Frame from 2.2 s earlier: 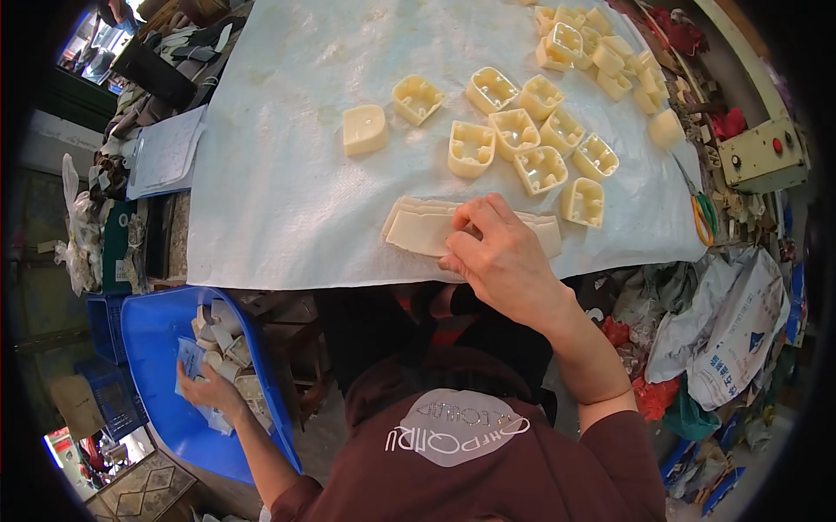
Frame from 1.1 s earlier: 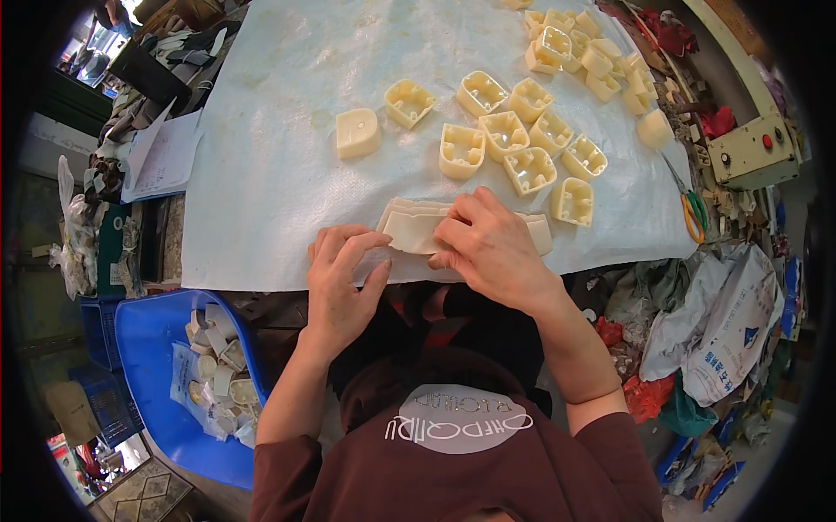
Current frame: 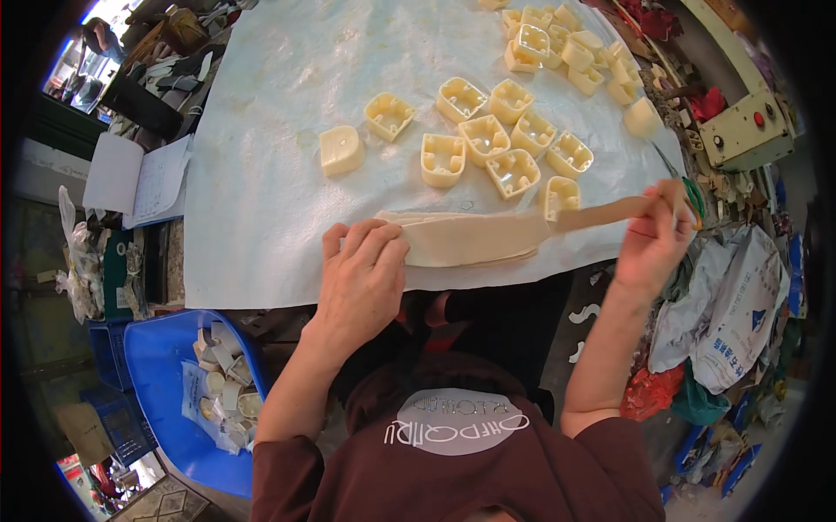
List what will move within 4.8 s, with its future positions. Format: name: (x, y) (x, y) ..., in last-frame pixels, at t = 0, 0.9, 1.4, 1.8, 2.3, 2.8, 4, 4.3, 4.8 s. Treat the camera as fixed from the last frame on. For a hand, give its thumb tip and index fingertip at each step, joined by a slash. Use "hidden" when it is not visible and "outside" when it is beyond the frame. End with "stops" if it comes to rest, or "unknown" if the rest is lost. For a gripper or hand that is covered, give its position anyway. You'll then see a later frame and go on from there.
cream plastic heel block: (340, 150) (284, 143) (412, 222) (481, 248) (481, 273) (469, 296) (482, 296) (475, 293) (466, 285)
beige covering strip: (604, 214) (652, 251) (613, 312) (543, 325) (528, 312) (507, 320) (526, 311) (517, 318) (508, 300)
left hand: (392, 263)/(404, 241) (291, 158)/(273, 130) (423, 254)/(383, 159) (461, 275)/(441, 201) (489, 302)/(477, 236) (463, 320)/(480, 281) (488, 321)/(484, 294) (480, 312)/(473, 295) (480, 320)/(470, 294)
right hand: (666, 196)/(670, 197) (672, 231)/(662, 226) (616, 305)/(611, 291) (559, 311)/(522, 268) (535, 327)/(535, 315) (504, 322)/(519, 311) (501, 317)/(524, 310) (503, 320)/(522, 311) (493, 402)/(530, 356)

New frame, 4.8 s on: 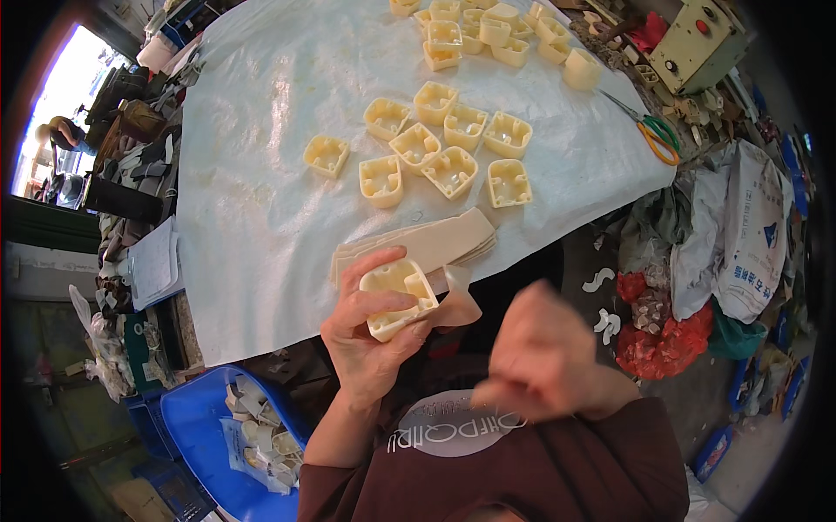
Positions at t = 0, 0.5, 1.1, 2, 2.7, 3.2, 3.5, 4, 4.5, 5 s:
cream plastic heel block: (398, 298) (423, 310) (425, 335) (432, 324) (434, 319) (443, 320) (436, 305) (441, 313) (464, 329) (457, 314)
beige covering strip: (455, 300) (488, 285) (481, 285) (485, 278) (485, 282) (482, 299) (471, 301) (453, 292) (469, 322) (466, 282)
left hand: (434, 324)/(415, 303) (447, 356)/(428, 336) (441, 389)/(431, 361) (446, 364)/(421, 346) (463, 358)/(433, 314) (475, 367)/(443, 306) (473, 331)/(413, 270) (475, 323)/(434, 272) (489, 353)/(463, 295) (450, 359)/(433, 239)
right hand: (460, 400)/(480, 351) (485, 321)/(462, 258) (480, 291)/(460, 275) (477, 292)/(459, 281) (479, 295)/(467, 279) (479, 289)/(481, 276) (474, 298)/(483, 284) (464, 331)/(481, 309) (477, 342)/(437, 261) (480, 339)/(426, 271)

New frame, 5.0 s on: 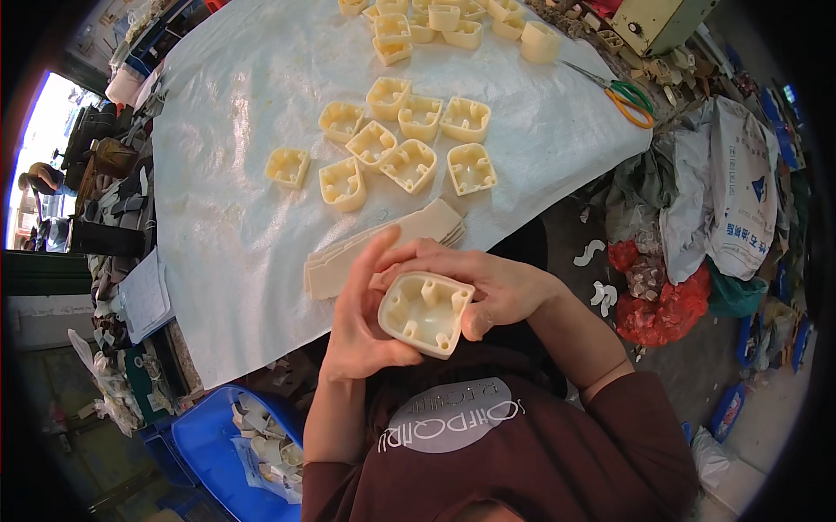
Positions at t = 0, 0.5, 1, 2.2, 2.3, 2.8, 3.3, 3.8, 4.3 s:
cream plastic heel block: (426, 312) (395, 287) (389, 293) (419, 319) (421, 325) (419, 322) (403, 298) (423, 296) (424, 252)
beige covering strip: (431, 278) hidden hidden hidden hidden hidden (386, 266) (405, 283) (431, 274)
left hand: (422, 359)/(396, 238) (419, 320)/(357, 246) (356, 322)/(372, 245) (335, 290)/(390, 234) (351, 286)/(389, 232) (385, 270)/(393, 231) (381, 280)/(385, 237) (397, 296)/(386, 234) (402, 305)/(364, 235)
right hand: (452, 335)/(389, 272) (408, 292)/(382, 244) (401, 343)/(390, 250) (410, 262)/(404, 286) (410, 274)/(408, 291) (413, 293)/(391, 281) (433, 294)/(404, 257) (415, 320)/(403, 260) (424, 304)/(421, 214)

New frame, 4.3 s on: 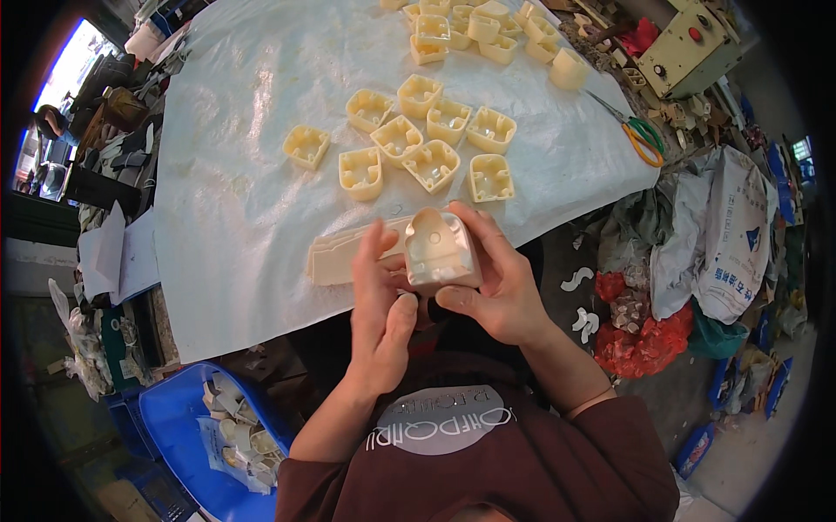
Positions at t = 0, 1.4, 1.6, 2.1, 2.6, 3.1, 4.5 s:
cream plastic heel block: (440, 251) (436, 325) (435, 309) (426, 293) (402, 305) (393, 308) (231, 445)
beige covering strip: (444, 273) (431, 314) (423, 297) (423, 280) (403, 314) (394, 304) (231, 442)
left hand: (416, 299)/(379, 225) (443, 320)/(451, 282) (441, 307)/(444, 266) (430, 298)/(417, 258) (418, 314)/(403, 288) (408, 316)/(388, 287) (238, 438)/(219, 445)
right hand: (433, 302)/(442, 213) (438, 292)/(426, 296) (440, 279)/(421, 274) (435, 302)/(423, 243) (408, 330)/(404, 272) (382, 311)/(381, 280) (374, 288)/(375, 271)

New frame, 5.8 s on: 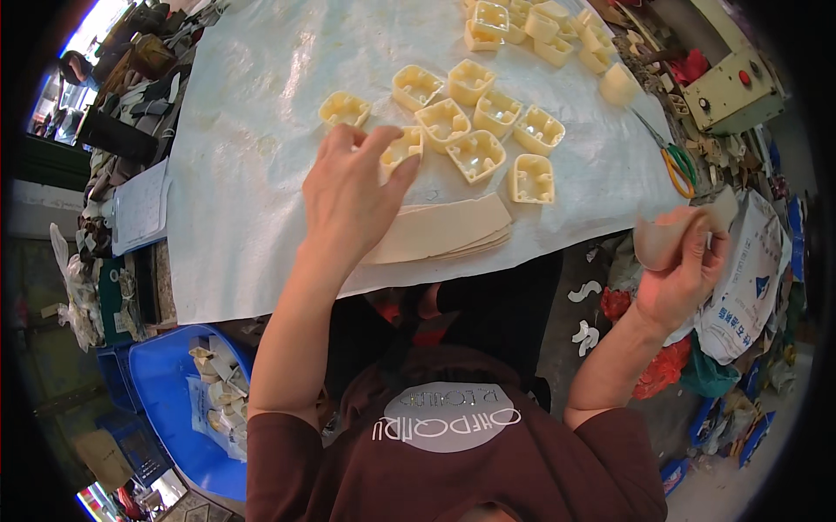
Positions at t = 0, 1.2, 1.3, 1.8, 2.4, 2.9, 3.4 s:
cream plastic heel block: (402, 147) (423, 299) (422, 300) (423, 300) (407, 282) (423, 300) (425, 320)
beige covering strip: (679, 230) (467, 326) (466, 324) (466, 308) (464, 287) (492, 288) (490, 288)
left hand: (404, 166)/(392, 131) (424, 327)/(438, 292) (423, 328)/(435, 292) (424, 327)/(433, 291) (431, 313)/(422, 283) (441, 348)/(428, 329) (435, 382)/(424, 349)
right hand: (700, 224)/(700, 213) (455, 340)/(472, 324) (452, 341)/(470, 325) (452, 328)/(470, 315) (455, 375)/(492, 344) (519, 346)/(483, 234) (504, 292)/(482, 270)

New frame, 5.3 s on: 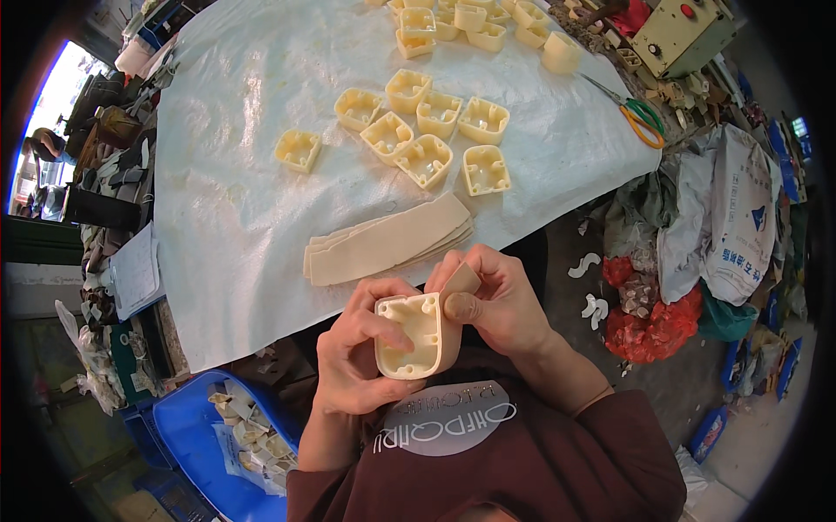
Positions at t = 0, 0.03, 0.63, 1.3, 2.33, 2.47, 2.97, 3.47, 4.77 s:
cream plastic heel block: (410, 335) (410, 334) (414, 311) (431, 323) (407, 279) (402, 285) (393, 294) (403, 315) (433, 296)
beige covering strip: (453, 307) (454, 307) (434, 293) (435, 316) hidden hidden (425, 289) hidden (405, 286)
left hand: (424, 389)/(408, 348) (425, 387)/(408, 342) (443, 329)/(399, 264) (460, 354)/(424, 291) (413, 313)/(377, 236) (402, 315)/(379, 235) (372, 296)/(386, 233) (388, 295)/(400, 248) (388, 294)/(404, 235)
right hand: (448, 307)/(457, 297) (447, 305)/(458, 294) (447, 324)/(457, 301) (453, 338)/(414, 244) (420, 293)/(398, 239) (417, 304)/(401, 238) (397, 339)/(397, 253) (411, 361)/(391, 272) (438, 264)/(418, 245)

